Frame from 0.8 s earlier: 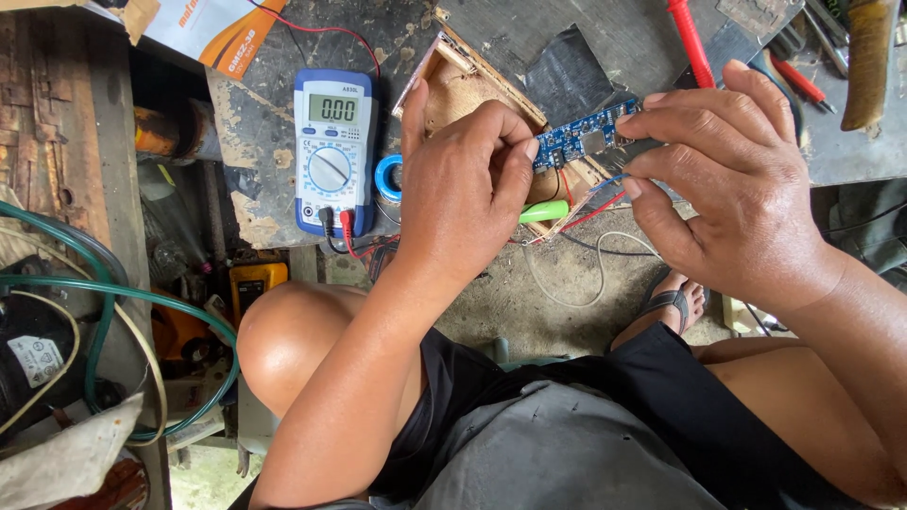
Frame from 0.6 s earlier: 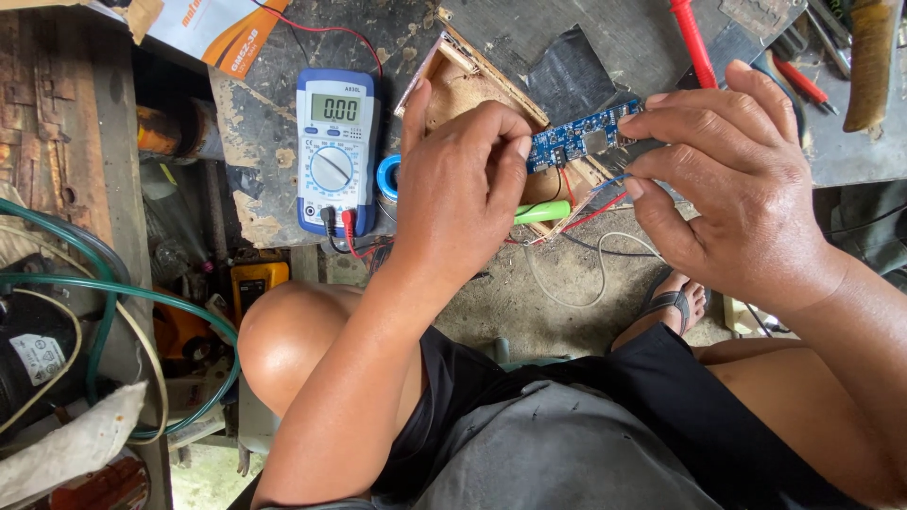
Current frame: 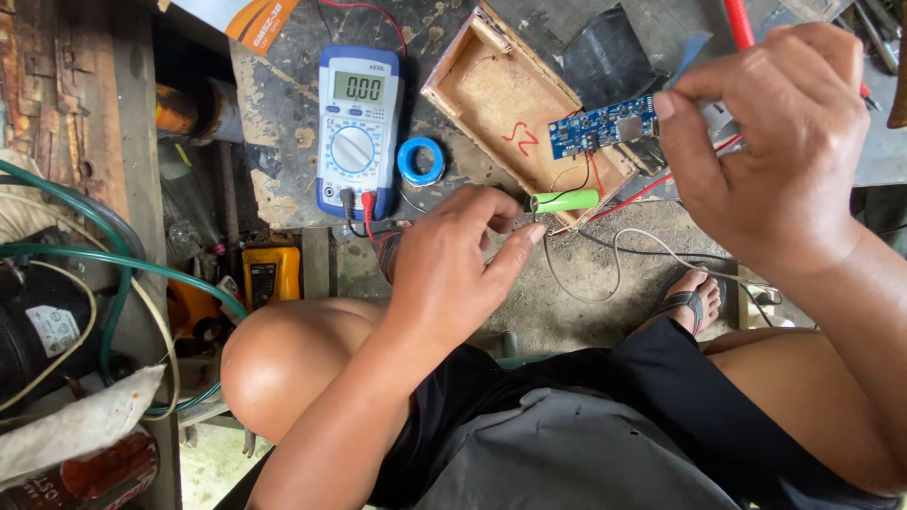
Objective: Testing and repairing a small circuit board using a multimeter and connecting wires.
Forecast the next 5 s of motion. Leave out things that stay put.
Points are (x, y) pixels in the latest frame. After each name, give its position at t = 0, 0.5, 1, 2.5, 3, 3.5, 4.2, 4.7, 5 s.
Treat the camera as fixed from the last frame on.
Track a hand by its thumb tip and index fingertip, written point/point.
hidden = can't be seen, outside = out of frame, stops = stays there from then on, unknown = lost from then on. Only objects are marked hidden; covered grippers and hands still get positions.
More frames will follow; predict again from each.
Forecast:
blue circuit board: (607, 126) (583, 135) (583, 135) (627, 122) stops
left hand: (535, 229)/(514, 225) (520, 229)/(518, 239) (529, 254)/(524, 249) (553, 145)/(560, 126) (556, 129)/(557, 139) (570, 134)/(554, 149) (575, 138)/(562, 153) (575, 139)/(562, 158) (571, 139)/(565, 142)
right hand: (668, 89)/(680, 106) (546, 213)/(547, 193) (545, 200)/(555, 184) (704, 172)/(709, 158) (699, 191)/(697, 169) (697, 197)/(695, 174) (696, 202)/(696, 179) stops

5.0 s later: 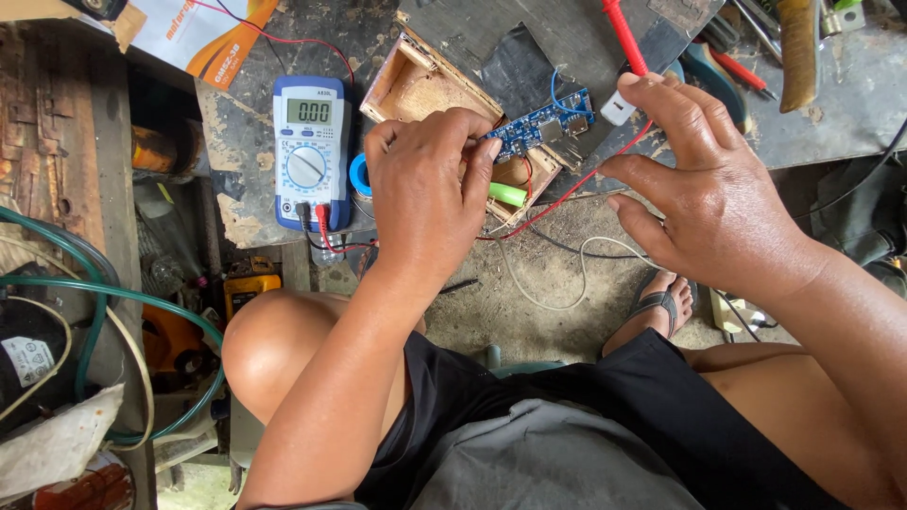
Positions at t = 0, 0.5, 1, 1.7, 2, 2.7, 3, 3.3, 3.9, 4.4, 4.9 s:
blue circuit board: (539, 125) (538, 124) (537, 126) (542, 124) (543, 122) (542, 96) (544, 94) (544, 94) (554, 108) (549, 129) (546, 125)
left hand: (491, 140)/(485, 143) (488, 145)/(486, 142) (517, 163)/(495, 134) (511, 159)/(500, 138) (512, 154)/(499, 133) (487, 124)/(486, 140) (489, 124)/(486, 143) (491, 127)/(488, 145) (507, 137)/(502, 127) (518, 155)/(509, 125) (512, 162)/(504, 119)

